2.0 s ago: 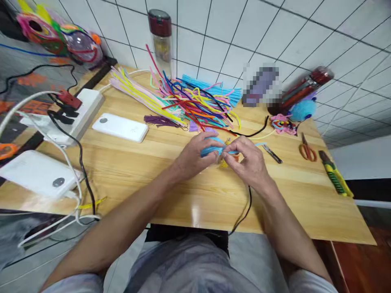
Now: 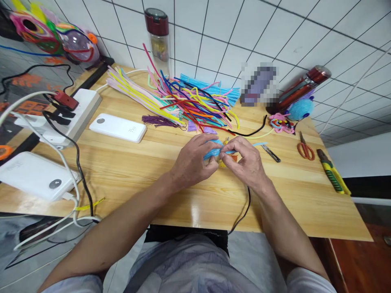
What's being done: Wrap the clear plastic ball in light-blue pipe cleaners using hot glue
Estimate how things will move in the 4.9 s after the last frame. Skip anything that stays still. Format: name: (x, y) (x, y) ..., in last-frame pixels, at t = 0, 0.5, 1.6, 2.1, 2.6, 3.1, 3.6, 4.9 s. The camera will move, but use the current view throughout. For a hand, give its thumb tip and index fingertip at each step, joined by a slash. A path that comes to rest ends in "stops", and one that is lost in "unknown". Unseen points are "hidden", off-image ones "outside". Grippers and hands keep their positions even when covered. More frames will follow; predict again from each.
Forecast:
left hand: (212, 157)/(221, 149) (214, 156)/(222, 150) (213, 154)/(219, 142) (212, 153)/(214, 142) stops

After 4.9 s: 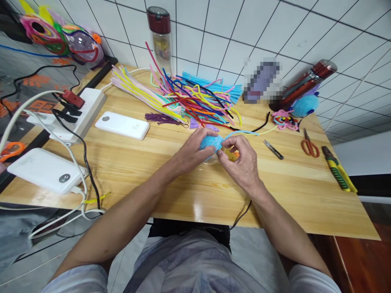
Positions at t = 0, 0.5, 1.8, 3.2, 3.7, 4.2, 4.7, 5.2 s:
right hand: (220, 151)/(222, 147) (222, 149)/(220, 144) (216, 157)/(215, 143) (209, 159)/(214, 142) (208, 159)/(213, 142) (209, 160)/(213, 143) (209, 162)/(215, 144) (209, 168)/(222, 138)

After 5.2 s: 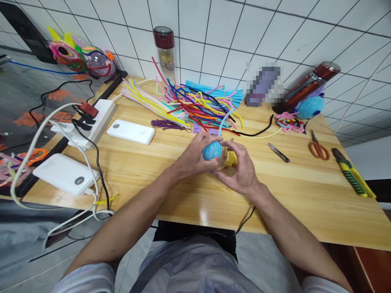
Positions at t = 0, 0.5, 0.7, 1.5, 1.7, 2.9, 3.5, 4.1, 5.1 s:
left hand: (218, 159)/(222, 139) (216, 151)/(217, 133) (216, 152)/(217, 133) (221, 162)/(224, 133) (222, 163)/(224, 134) (224, 161)/(221, 135) (222, 158)/(220, 136) (222, 157)/(220, 136) (221, 161)/(219, 137)

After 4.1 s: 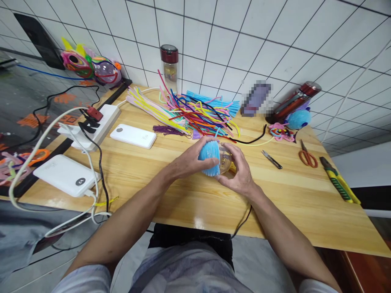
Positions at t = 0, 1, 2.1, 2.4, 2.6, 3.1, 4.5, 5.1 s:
left hand: (220, 162)/(218, 143) (219, 165)/(217, 143) (213, 146)/(220, 142) (212, 144)/(220, 143) (214, 144)/(221, 143) (210, 141)/(221, 142) (222, 173)/(221, 142) (221, 175)/(218, 140)

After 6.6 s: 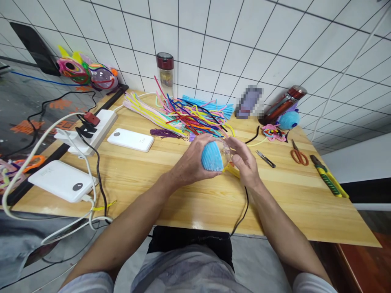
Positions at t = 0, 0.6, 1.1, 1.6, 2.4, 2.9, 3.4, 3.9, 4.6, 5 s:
clear plastic ball with light-blue pipe cleaners: (216, 155) (214, 151) (206, 156) (207, 174) stops
yellow hot glue gun: (232, 170) (227, 165) (246, 159) (227, 155) (227, 155) (227, 158) stops
left hand: (220, 172)/(218, 140) (216, 164)/(214, 134) (209, 171)/(205, 139) (209, 188)/(208, 165) (211, 191)/(208, 167) (198, 169)/(202, 158) (199, 168)/(202, 159) (197, 169)/(204, 159) (199, 171)/(203, 163) (200, 171)/(201, 166)
right hand: (232, 156)/(228, 138) (228, 171)/(229, 160) (239, 166)/(238, 158) (210, 166)/(215, 154) (210, 167)/(213, 154) (210, 169)/(215, 159) stops

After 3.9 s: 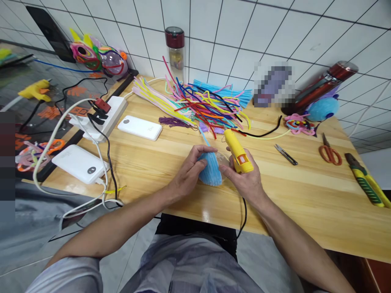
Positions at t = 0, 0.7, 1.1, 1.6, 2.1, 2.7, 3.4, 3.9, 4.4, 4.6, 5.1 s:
yellow hot glue gun: (239, 152) (239, 153) (238, 152) (238, 153) (244, 151) (261, 166) (255, 169) (271, 171) (259, 169) (255, 170) (253, 173)
left hand: (205, 161)/(213, 151) (207, 163)/(212, 155) (208, 163)/(209, 158) (207, 163)/(211, 157) (217, 171)/(213, 154) (223, 180)/(217, 154) (219, 172)/(206, 139) (220, 178)/(207, 134) (219, 175)/(209, 136) (218, 177)/(208, 136) (219, 179)/(208, 133)
right hand: (218, 165)/(227, 155) (218, 164)/(227, 153) (218, 165)/(227, 154) (221, 163)/(227, 154) (230, 159)/(231, 153) (250, 175)/(241, 165) (253, 182)/(237, 172) (267, 186)/(249, 173) (259, 182)/(244, 179) (256, 184)/(242, 182) (253, 185)/(242, 184)

